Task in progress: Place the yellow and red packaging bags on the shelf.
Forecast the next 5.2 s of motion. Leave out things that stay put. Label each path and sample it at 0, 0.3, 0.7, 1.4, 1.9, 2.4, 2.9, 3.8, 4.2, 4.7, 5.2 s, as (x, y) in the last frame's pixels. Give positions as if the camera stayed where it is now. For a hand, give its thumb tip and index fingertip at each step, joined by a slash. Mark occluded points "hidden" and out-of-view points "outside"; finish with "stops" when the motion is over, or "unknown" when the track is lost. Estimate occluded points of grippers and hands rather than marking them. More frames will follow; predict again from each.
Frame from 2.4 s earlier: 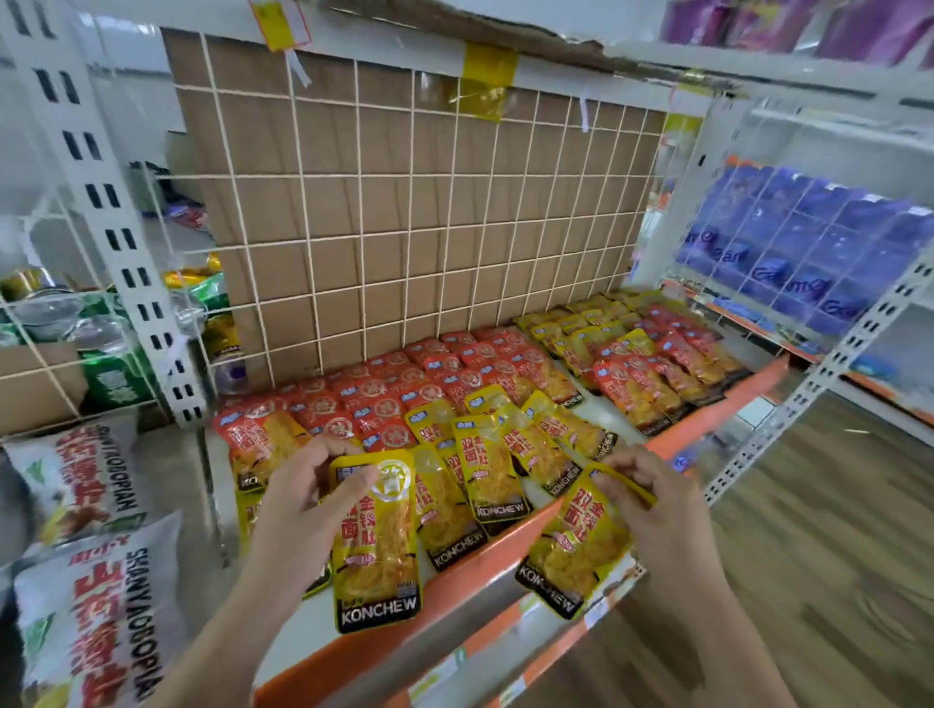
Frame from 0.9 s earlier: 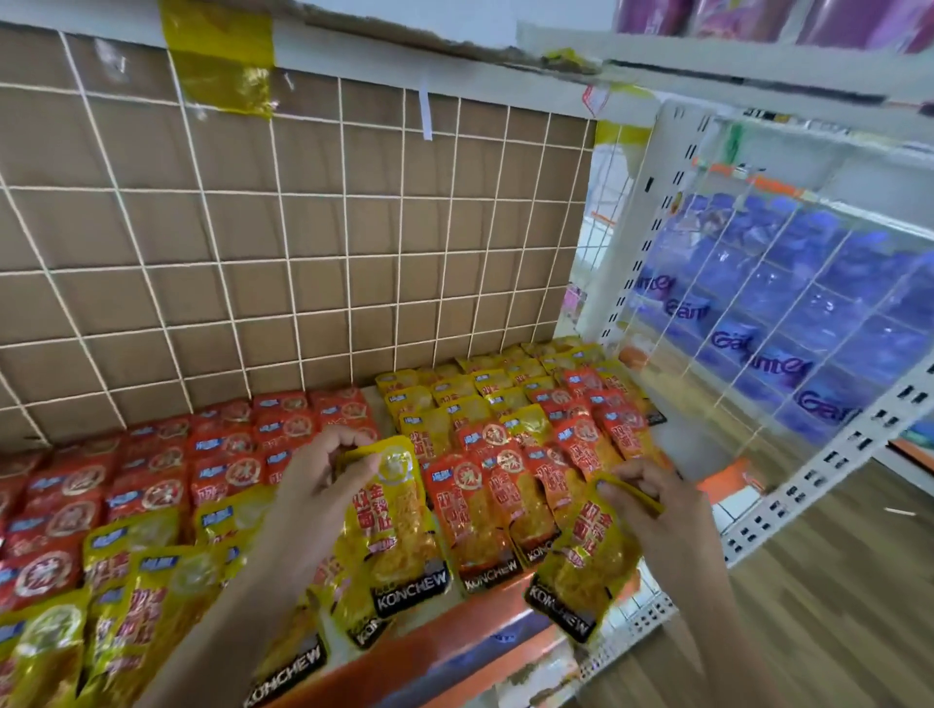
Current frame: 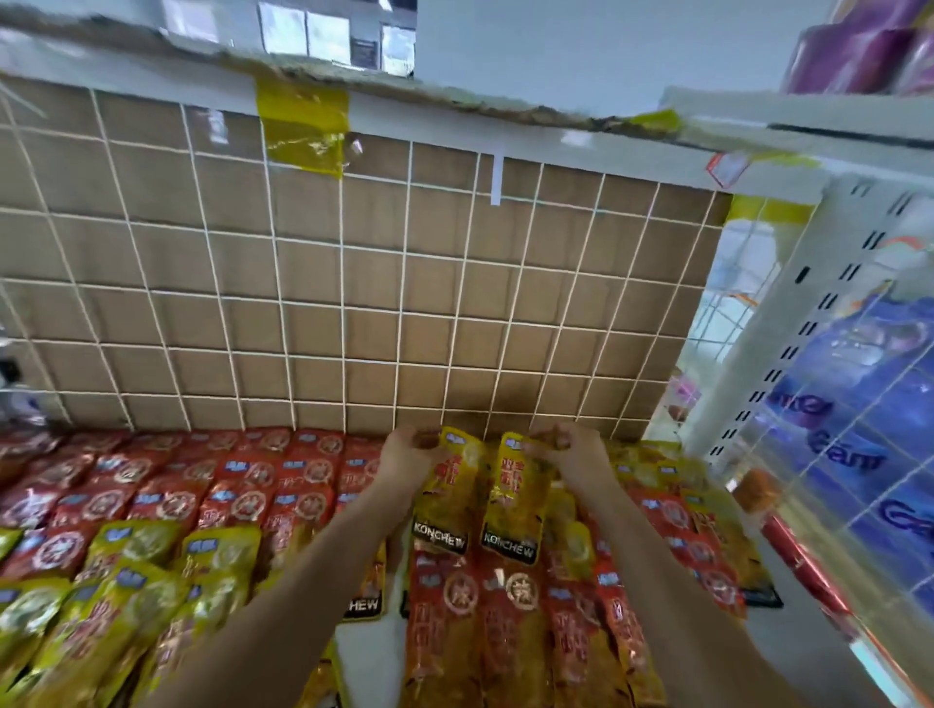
yellow KONCHEW snack pouch: (517, 496) (505, 488) (507, 486) (502, 484) (502, 484) (502, 484) (502, 484) (502, 484) (502, 484) (502, 484) hidden
yellow KONCHEW snack pouch: (22, 628) (22, 628) (22, 628) (22, 628) (22, 628) (22, 628) outside (306, 524) (445, 477) (459, 483) (459, 478)
yellow KONCHEW snack pouch: (102, 642) (102, 642) (102, 642) (102, 642) (102, 642) (102, 642) (70, 648) (512, 556) (548, 489) (532, 479) (536, 478)
left hand: (449, 459)/(445, 441) (449, 472)/(451, 447) (433, 473)/(435, 439) outside outside (19, 642)/(44, 548) outside (306, 479)/(305, 471) (439, 437)/(429, 412) (468, 475)/(462, 447) (458, 473)/(460, 450)
right hand: (521, 449)/(530, 438) (513, 458)/(513, 442) (508, 463)/(506, 436) (329, 554)/(334, 503) (182, 565)/(200, 509) (49, 660)/(162, 557) (86, 612)/(100, 574) (524, 524)/(535, 524) (557, 460)/(570, 460) (521, 468)/(547, 435) (533, 479)/(548, 444)

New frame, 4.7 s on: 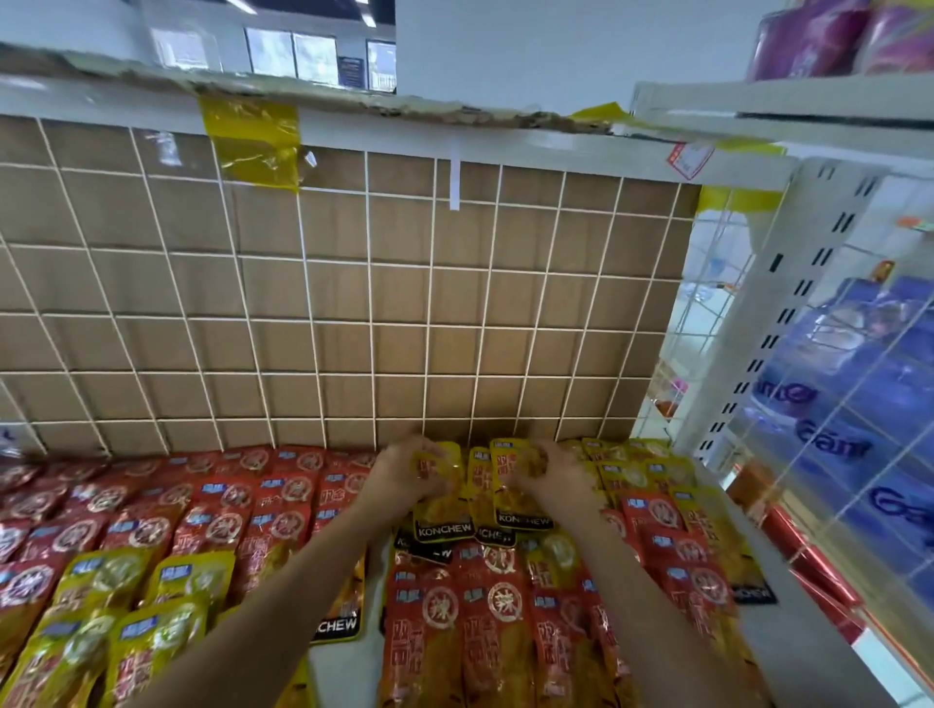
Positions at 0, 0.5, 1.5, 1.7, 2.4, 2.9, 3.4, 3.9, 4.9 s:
red KONCHEW snack pouch: (425, 645) (425, 645) (425, 645) (425, 645) (283, 670) outside outside hidden hidden
red KONCHEW snack pouch: (498, 639) (498, 639) (498, 639) (498, 639) (486, 601) (181, 654) (36, 673) outside outside
left hand: (449, 485)/(443, 456) (437, 483)/(439, 459) (440, 668)/(437, 570) (441, 668)/(425, 551) (290, 631)/(285, 616) outside outside outside outside
right hand: (503, 475)/(530, 439) (512, 485)/(528, 448) (477, 650)/(475, 547) (472, 661)/(478, 557) (476, 557)/(489, 522) (178, 590)/(181, 564) (28, 607)/(53, 567) outside outside

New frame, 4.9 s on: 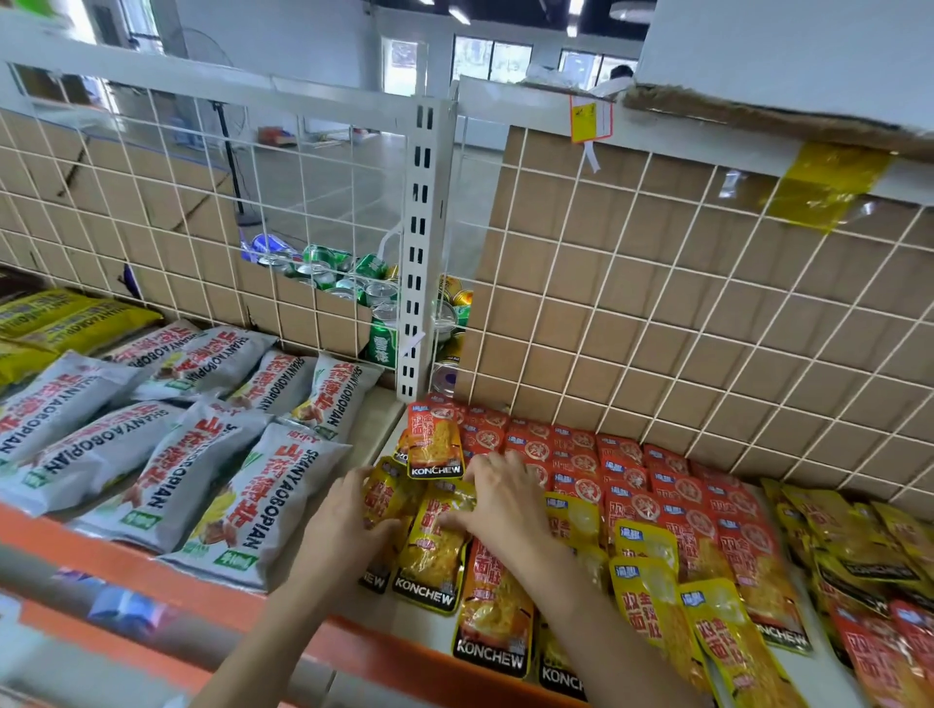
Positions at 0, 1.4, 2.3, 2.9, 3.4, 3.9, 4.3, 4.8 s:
yellow KONCHEW snack pouch: (379, 518) (652, 523) (853, 536) (852, 545) (857, 538) stops
yellow KONCHEW snack pouch: (435, 543) (859, 639) outside (896, 560) (917, 554) stops
red KONCHEW snack pouch: (883, 660) (883, 660) (883, 660) (883, 660) (883, 660) (883, 660) (883, 660) (883, 692)
left hand: (398, 516)/(369, 462) (635, 500)/(642, 497) (836, 533)/(820, 485) (846, 544)/(837, 511) outside (880, 640)/(822, 591) (916, 668)/(806, 570) (894, 653)/(832, 574)
right hand: (433, 507)/(467, 468) (887, 570)/(910, 575) outside (896, 514)/(891, 499) outside outside outside outside

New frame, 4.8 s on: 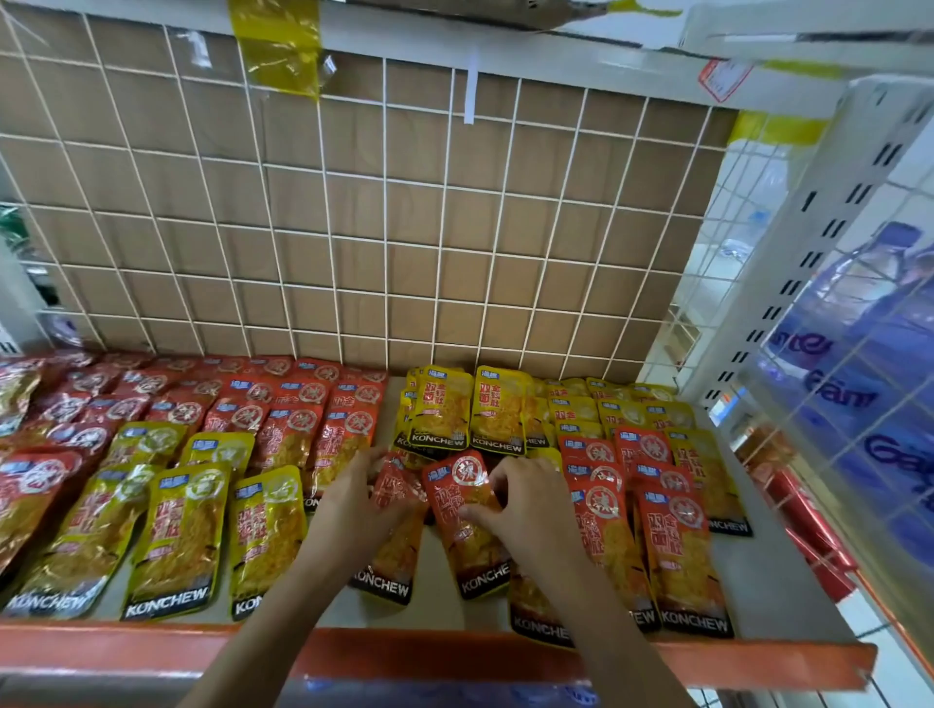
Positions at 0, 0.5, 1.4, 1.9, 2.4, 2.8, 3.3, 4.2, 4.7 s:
red KONCHEW snack pouch: (391, 528) (332, 503) outside outside outside outside stops
red KONCHEW snack pouch: (470, 523) (455, 471) (108, 435) outside outside stops
red KONCHEW snack pouch: (540, 591) (540, 591) (540, 591) (540, 591) (540, 591) (540, 591) (540, 591) (540, 591) (541, 572)
left hand: (419, 493)/(391, 439) (345, 473)/(339, 452) outside outside outside outside (56, 458)/(74, 411) (412, 486)/(414, 450) (572, 571)/(531, 483)
right hand: (453, 498)/(484, 474) (459, 459)/(475, 454) (130, 420)/(143, 394) outside outside/(9, 385) (44, 441)/(109, 387) (291, 515)/(357, 485) (639, 552)/(658, 531) (594, 545)/(616, 508)

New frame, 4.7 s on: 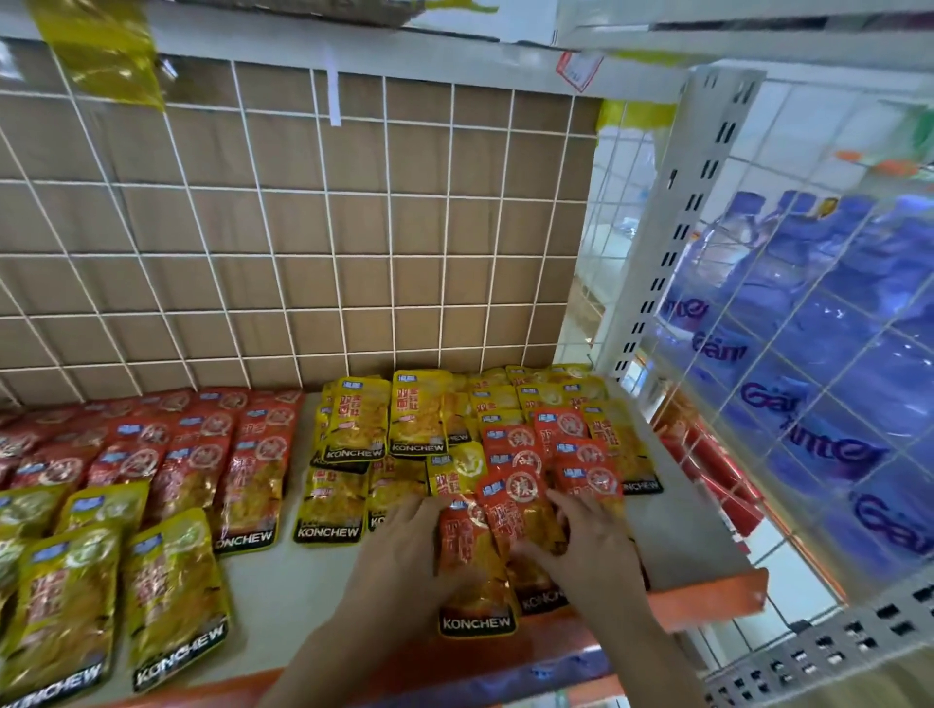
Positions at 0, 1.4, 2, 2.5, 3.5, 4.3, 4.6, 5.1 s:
red KONCHEW snack pouch: (471, 566) outside outside outside outside stops
red KONCHEW snack pouch: (524, 537) (236, 493) outside outside outside stops
yellow KONCHEW snack pouch: (57, 622) (57, 622) (57, 622) (57, 622) (57, 622) outside outside outside
yellow KONCHEW snack pouch: (61, 620) (61, 620) (61, 620) (61, 620) (61, 620) (60, 614) (49, 594) (279, 594)
left hand: (497, 560)/(454, 480) outside outside outside outside outside outside outside/(37, 514)
right hand: (510, 532)/(539, 490) (192, 500)/(203, 489) outside outside (48, 577)/(113, 525) (23, 595)/(112, 532) (31, 568)/(94, 529) (280, 577)/(298, 563)

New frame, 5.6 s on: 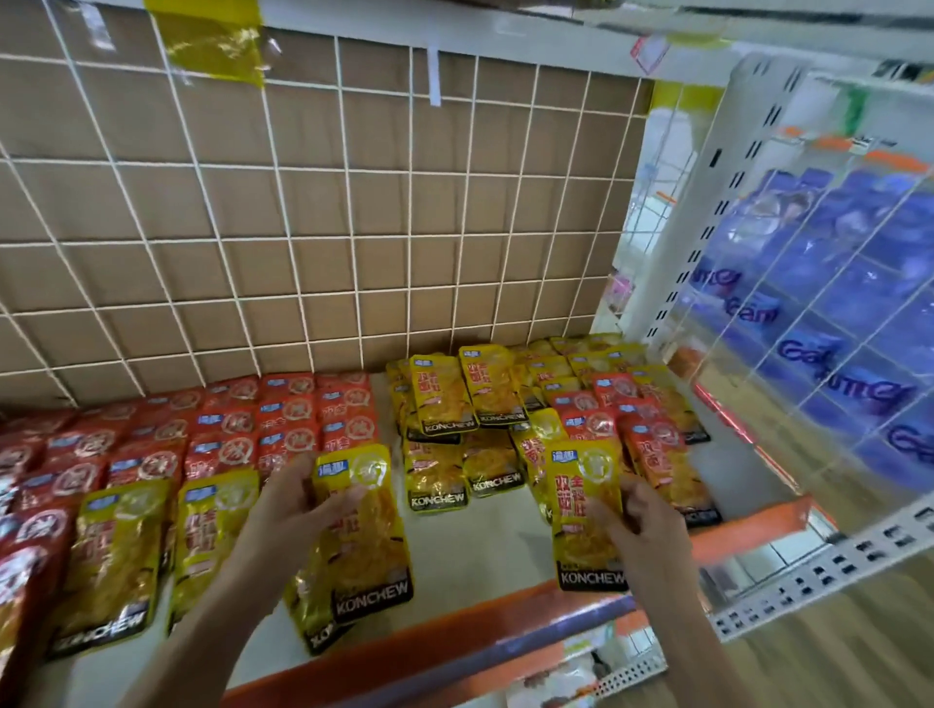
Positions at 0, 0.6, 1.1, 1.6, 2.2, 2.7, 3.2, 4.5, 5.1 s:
yellow KONCHEW snack pouch: (362, 533) (456, 523) (458, 532) stops
yellow KONCHEW snack pouch: (587, 514) (562, 493) (565, 500) stops
red KONCHEW snack pouch: (595, 432) (595, 432) (595, 432) (595, 432) (612, 469) (651, 438) (478, 491) outside outside
red KONCHEW snack pouch: (668, 470) (668, 470) (668, 470) (668, 470) (674, 467) (715, 437) (649, 447) (139, 588) (114, 629)
left hand: (362, 491)/(354, 477) (455, 486)/(428, 446) (470, 487)/(468, 454) (610, 436)/(585, 392) (617, 430)/(606, 404) (630, 386)/(641, 380) (454, 424)/(477, 423) outside (16, 525)/(29, 504)
right hand: (579, 497)/(595, 486) (554, 467)/(569, 448) (594, 467)/(606, 449) (649, 452)/(676, 421) (655, 451)/(689, 431) (709, 420)/(715, 423) (635, 430)/(654, 439) (119, 560)/(146, 553) (81, 601)/(143, 513)

